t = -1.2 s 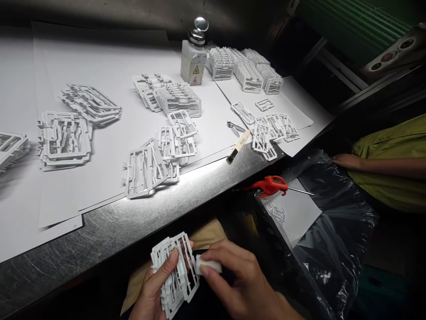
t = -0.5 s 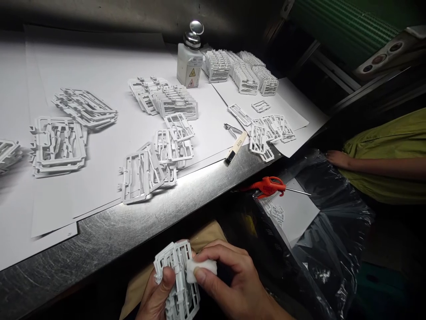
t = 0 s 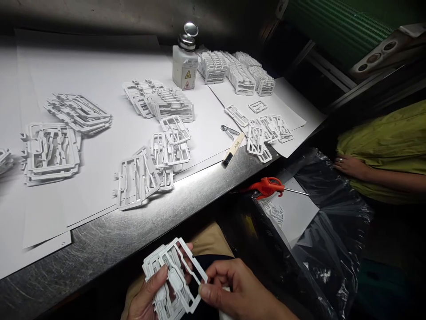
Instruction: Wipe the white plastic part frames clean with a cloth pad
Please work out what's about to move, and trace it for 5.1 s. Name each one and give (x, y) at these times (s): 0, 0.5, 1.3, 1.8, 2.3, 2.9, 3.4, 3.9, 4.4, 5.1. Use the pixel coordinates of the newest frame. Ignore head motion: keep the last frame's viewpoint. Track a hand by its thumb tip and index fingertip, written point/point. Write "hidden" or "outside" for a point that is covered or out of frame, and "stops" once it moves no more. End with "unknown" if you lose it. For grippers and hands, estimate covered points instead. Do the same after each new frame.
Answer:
white cloth pad: (226, 307) (215, 293) (210, 242) (189, 307) (179, 295) (194, 305) outside (200, 307) (203, 289) (210, 238)
single white plastic frame: (184, 274) (184, 271) (180, 277) (179, 272) (179, 267) (175, 273) (177, 271) (176, 273) (172, 279) (175, 278)
left hand: (168, 264)/(174, 247) (178, 256)/(185, 246) (172, 268)/(179, 251) (171, 263)/(178, 246) (171, 262)/(177, 243) (165, 261)/(174, 244) (169, 258)/(174, 241) (165, 259)/(176, 244) (159, 261)/(178, 253) (165, 261)/(178, 250)
right hand: (202, 289)/(208, 297) (190, 313)/(200, 299) (210, 244)/(205, 235) outside/(181, 302) (184, 315)/(178, 293) (194, 318)/(184, 304) outside/(175, 319) outside/(189, 309) (204, 305)/(197, 289) (209, 243)/(204, 235)

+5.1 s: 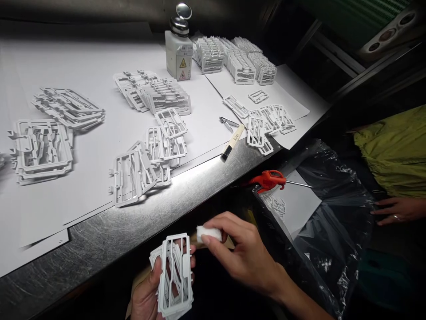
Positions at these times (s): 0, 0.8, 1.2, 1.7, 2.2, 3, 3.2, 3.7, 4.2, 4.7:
white cloth pad: (209, 234) (201, 307) (205, 266) (207, 257) (207, 260) (211, 240) (204, 261) (183, 245) (198, 298) (221, 272)
stack of white plastic frames: (170, 279) (167, 278) (167, 276) (169, 277) (171, 277) (174, 277) (173, 279) (174, 287) (170, 275) (170, 276)
single white plastic frame: (176, 273) (174, 268) (177, 273) (181, 275) (184, 274) (182, 275) (181, 276) (182, 285) (186, 264) (204, 239)
left hand: (165, 256)/(178, 246) (168, 258)/(175, 241) (169, 265)/(177, 247) (176, 262)/(180, 252) (178, 259)/(181, 249) (175, 261)/(184, 253) (174, 262)/(181, 251) (173, 269)/(176, 262) (179, 252)/(183, 241) (167, 243)/(177, 237)
right hand: (208, 238)/(203, 231) outside/(191, 305) (206, 277)/(199, 262) (208, 265)/(200, 253) (206, 269)/(198, 256) (211, 246)/(205, 239) (206, 274)/(197, 263) (183, 254)/(178, 242) (179, 318)/(186, 285) (215, 241)/(220, 255)

